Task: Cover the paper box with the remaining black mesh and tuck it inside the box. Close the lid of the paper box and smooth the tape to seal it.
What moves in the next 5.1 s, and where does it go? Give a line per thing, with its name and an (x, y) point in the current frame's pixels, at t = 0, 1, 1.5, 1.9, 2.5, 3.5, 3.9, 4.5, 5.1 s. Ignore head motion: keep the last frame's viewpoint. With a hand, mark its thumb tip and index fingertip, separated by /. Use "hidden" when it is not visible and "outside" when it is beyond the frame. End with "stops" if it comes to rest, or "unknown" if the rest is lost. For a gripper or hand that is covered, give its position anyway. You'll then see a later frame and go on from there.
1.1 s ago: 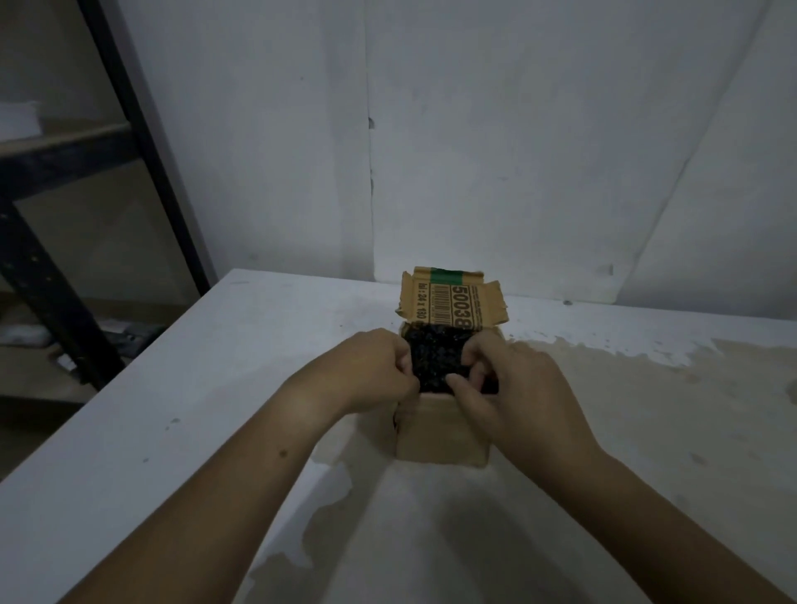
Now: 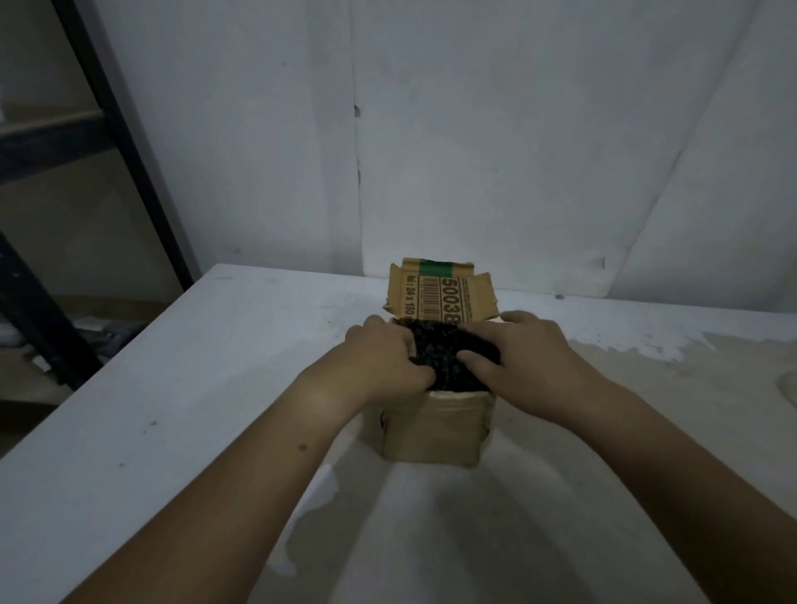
left hand: (430, 366)/(416, 363) (422, 374)/(425, 360) (413, 372)/(424, 353) (407, 350)/(415, 321) (428, 349)/(407, 371) (426, 335)/(419, 307) (407, 351)/(376, 294) (400, 344)/(403, 321) (391, 351)/(408, 330)
right hand: (461, 348)/(457, 323) (466, 395)/(446, 347) (450, 429)/(431, 383) (445, 416)/(436, 399) (450, 414)/(427, 374) (461, 338)/(473, 297) (498, 300)/(491, 286) (496, 346)/(487, 308) (499, 375)/(486, 343)

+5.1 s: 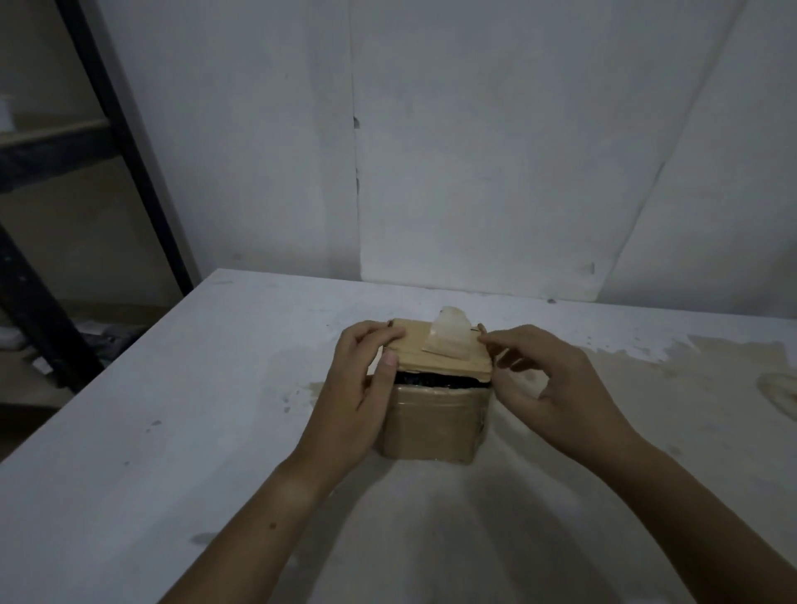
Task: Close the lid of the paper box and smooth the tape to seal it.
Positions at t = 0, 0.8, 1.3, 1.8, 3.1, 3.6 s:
small brown cardboard box: (436, 390) (439, 390) (440, 391) (438, 393) (437, 390) (449, 364)
left hand: (389, 350)/(405, 330) (408, 373)/(417, 361) (407, 378)/(429, 355) (407, 379)/(430, 363) (437, 417)/(420, 336) (453, 387)/(423, 317)
right hand: (491, 373)/(479, 343) (478, 395)/(479, 391) (450, 433)/(487, 456) (445, 435)/(490, 461) (444, 418)/(463, 358) (449, 391)/(499, 321)

